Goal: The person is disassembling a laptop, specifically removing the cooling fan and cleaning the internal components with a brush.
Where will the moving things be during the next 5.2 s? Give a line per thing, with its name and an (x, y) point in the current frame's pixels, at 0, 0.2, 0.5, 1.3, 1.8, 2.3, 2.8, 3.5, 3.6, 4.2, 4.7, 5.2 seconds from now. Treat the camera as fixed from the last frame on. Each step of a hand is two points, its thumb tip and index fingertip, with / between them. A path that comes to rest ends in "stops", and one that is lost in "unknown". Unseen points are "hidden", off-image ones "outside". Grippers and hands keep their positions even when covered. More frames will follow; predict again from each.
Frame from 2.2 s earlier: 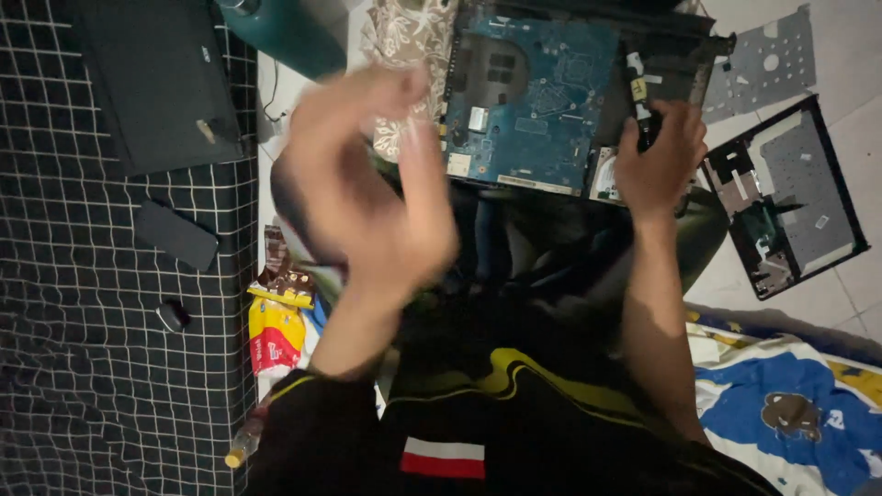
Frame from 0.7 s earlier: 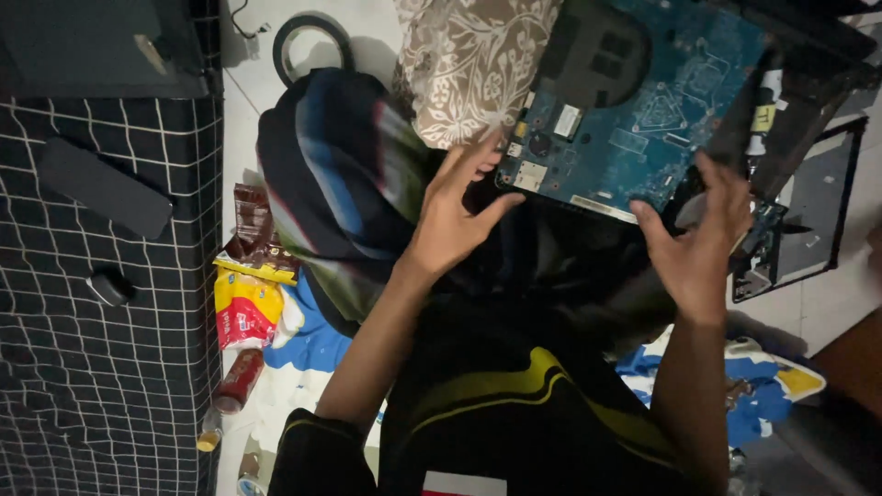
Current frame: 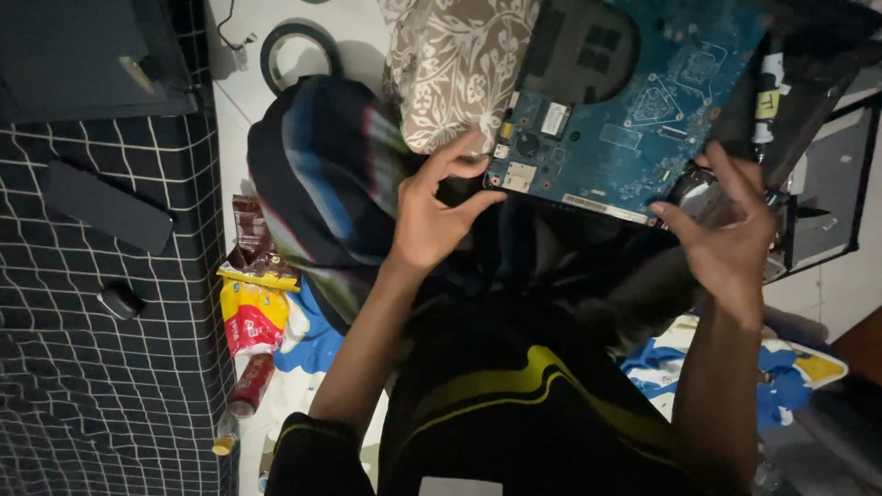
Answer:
open laptop base with blue motherboard: (659, 110) (661, 108) (667, 111) (705, 117) (653, 116) (658, 102) (674, 138) stops
black and yellow screwdriver: (768, 103) (768, 103) (768, 103) hidden hidden hidden hidden (791, 187) (773, 200) (762, 213) (769, 222) (742, 177)
left hand: (503, 197)/(473, 128) (506, 195)/(483, 141) (510, 204)/(490, 176) (556, 247)/(535, 218) (495, 175)/(470, 158) (480, 161)/(468, 165) (564, 51)/(547, 50) outside outside outside outside outside
right hand: (656, 204)/(713, 144) (650, 201)/(707, 145) (666, 200)/(711, 150) (698, 210)/(737, 163) (837, 186)/(823, 191) (726, 129)/(699, 129) (680, 123)/(723, 105) (786, 220)/(784, 207) (771, 229)/(768, 217) (750, 238)/(769, 215) (751, 239)/(785, 209) (717, 196)/(752, 167)

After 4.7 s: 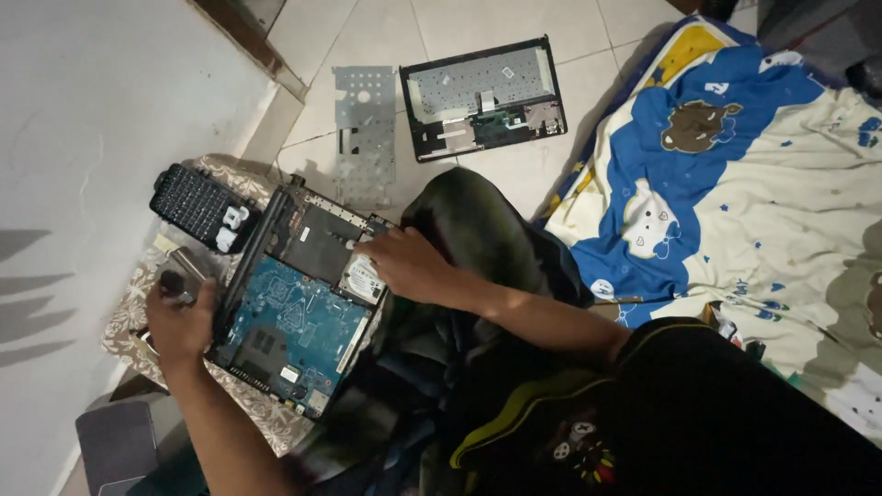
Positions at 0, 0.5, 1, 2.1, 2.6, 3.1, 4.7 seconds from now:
cooling fan with copper heat pipe: (179, 278) (178, 282) (138, 297) (295, 319) (244, 390) (310, 439) (334, 414)
black and yellow screwdriver: (367, 242) (343, 251) (343, 255) (245, 318) stops
left hand: (212, 280)/(175, 277) (215, 285)/(154, 283) (187, 302)/(95, 296) (264, 371)/(232, 347) (214, 420)/(204, 406) (249, 436)/(275, 413) (309, 391)/(303, 416)
right hand: (372, 258)/(351, 241) (352, 267)/(331, 253) (350, 270)/(333, 250) (323, 306)/(315, 280) (323, 306)/(303, 287) (367, 278)/(363, 272) (300, 348)/(288, 335)

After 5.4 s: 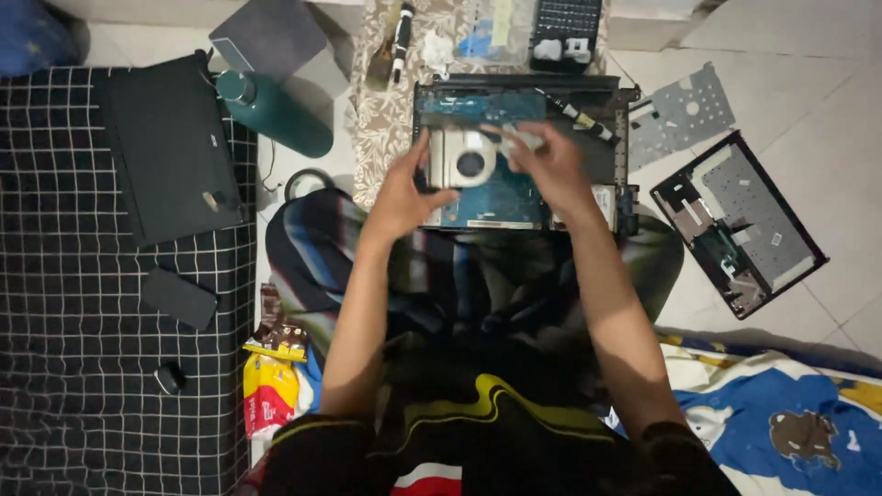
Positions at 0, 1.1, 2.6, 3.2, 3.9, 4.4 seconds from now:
cooling fan with copper heat pipe: (464, 160) (452, 135) (453, 134) (453, 136) (442, 122) (447, 126)
left hand: (456, 198)/(425, 134) (427, 157)/(422, 120) (409, 160)/(421, 123) (416, 162)/(425, 128) (400, 119)/(403, 118) (419, 125)/(407, 111)
right hand: (511, 142)/(520, 127) (504, 138)/(510, 112) (509, 143)/(508, 126) (511, 142)/(512, 121) (524, 109)/(519, 110) (511, 145)/(510, 132)

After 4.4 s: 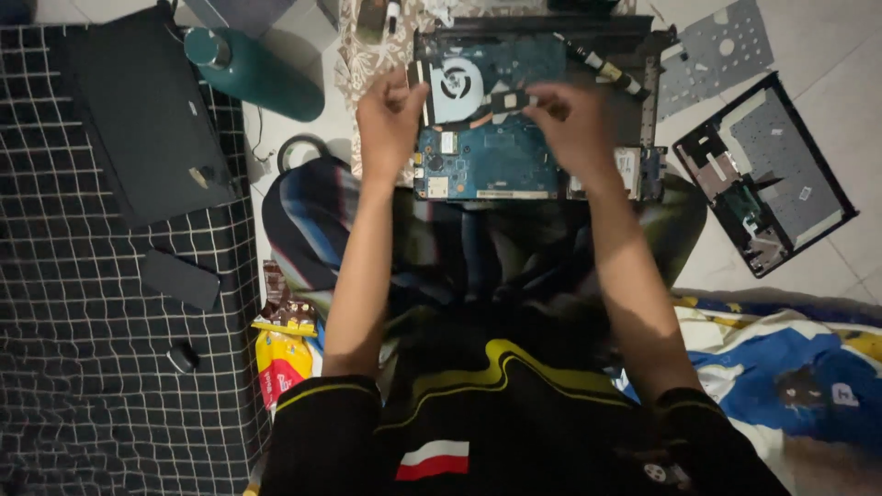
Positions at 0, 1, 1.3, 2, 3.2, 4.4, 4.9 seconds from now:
cooling fan with copper heat pipe: (453, 88) (460, 91) (462, 90) (440, 100) (438, 104) (465, 101) (458, 87)
wooden-handled paintbrush: (371, 14) (371, 14) (371, 14) (371, 14) (371, 14) outside (543, 97)
left hand: (422, 89)/(406, 72) (437, 137)/(431, 97) (429, 133)/(430, 100) (405, 120)/(415, 88) (406, 89)/(448, 72) (417, 78)/(462, 66) (406, 63)/(455, 57)
right hand: (526, 108)/(526, 92) (531, 122)/(530, 112) (539, 117)/(533, 109) (510, 167)/(516, 154) (572, 91)/(582, 73) outside (536, 100)/(528, 83)

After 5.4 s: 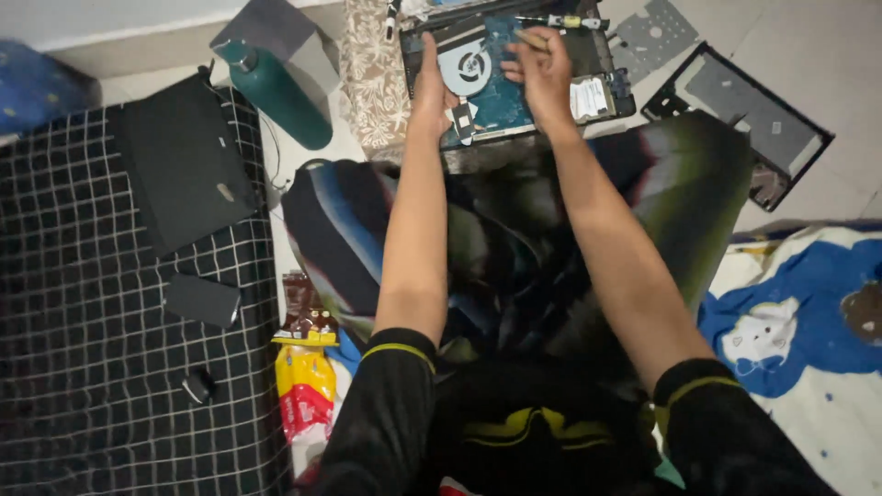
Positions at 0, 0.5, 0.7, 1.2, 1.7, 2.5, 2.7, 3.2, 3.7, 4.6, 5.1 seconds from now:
cooling fan with copper heat pipe: (466, 66) (475, 64) (475, 60) (479, 58) (486, 60) (467, 47) (465, 52) (477, 63) (469, 90) (469, 76) (444, 40)
wooden-handled paintbrush: (531, 40) (522, 62) (518, 64) (528, 54) (534, 55) (551, 56) (561, 53) (526, 84) (535, 92) (518, 79) (543, 64)
left hand: (424, 38)/(441, 91) (350, 72)/(344, 56) (254, 177)/(227, 170) (240, 281)/(200, 308) (363, 106)/(348, 84) (475, 58)/(459, 41) (463, 63)/(453, 38) (463, 68)/(452, 49) (447, 101)/(446, 79) (447, 88)/(443, 66) (442, 69)/(429, 62)
right hand: (520, 43)/(523, 32) (495, 63)/(514, 62) (497, 56)/(510, 55) (501, 55)/(518, 51) (508, 57)/(527, 56) (534, 40)/(541, 52) (601, 45)/(557, 36) (519, 59)/(511, 72) (520, 64)/(515, 86) (510, 64)/(497, 70) (538, 48)/(533, 51)

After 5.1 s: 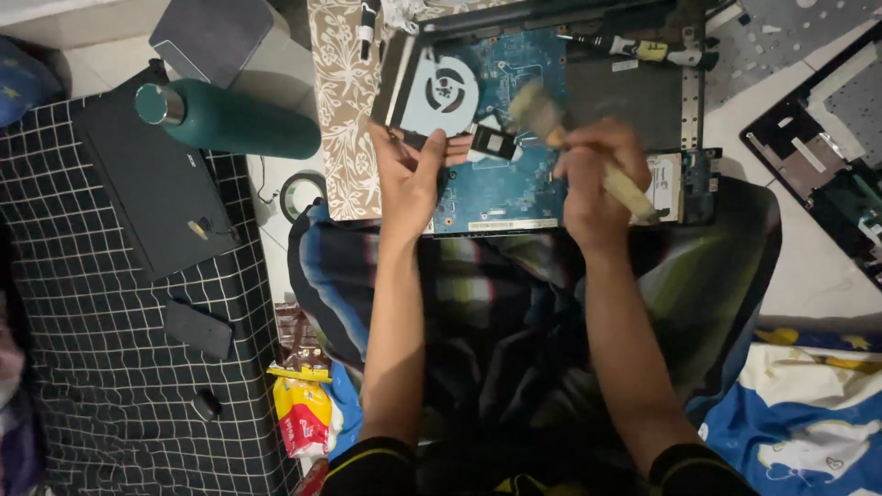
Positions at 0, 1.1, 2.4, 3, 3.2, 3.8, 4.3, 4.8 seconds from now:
cooling fan with copper heat pipe: (437, 94) (432, 127) (433, 126) (436, 127) (436, 126) (451, 137) (457, 144) (458, 147)
wooden-handled paintbrush: (582, 152) (544, 179) (560, 177) (544, 180) (546, 178) (562, 184) (550, 180) (565, 192)
left hand: (432, 139)/(415, 126) (449, 162)/(463, 154) (445, 151)/(456, 146) (448, 147)/(456, 146) (445, 151)/(459, 147) (454, 150)/(453, 139) (432, 144)/(438, 168) (440, 143)/(448, 170)
right hand: (572, 142)/(565, 144) (537, 165)/(514, 172) (556, 154)/(532, 176) (536, 171)/(519, 178) (540, 170)/(518, 175) (548, 173)/(538, 174) (548, 168)/(535, 172) (561, 171)/(543, 184)

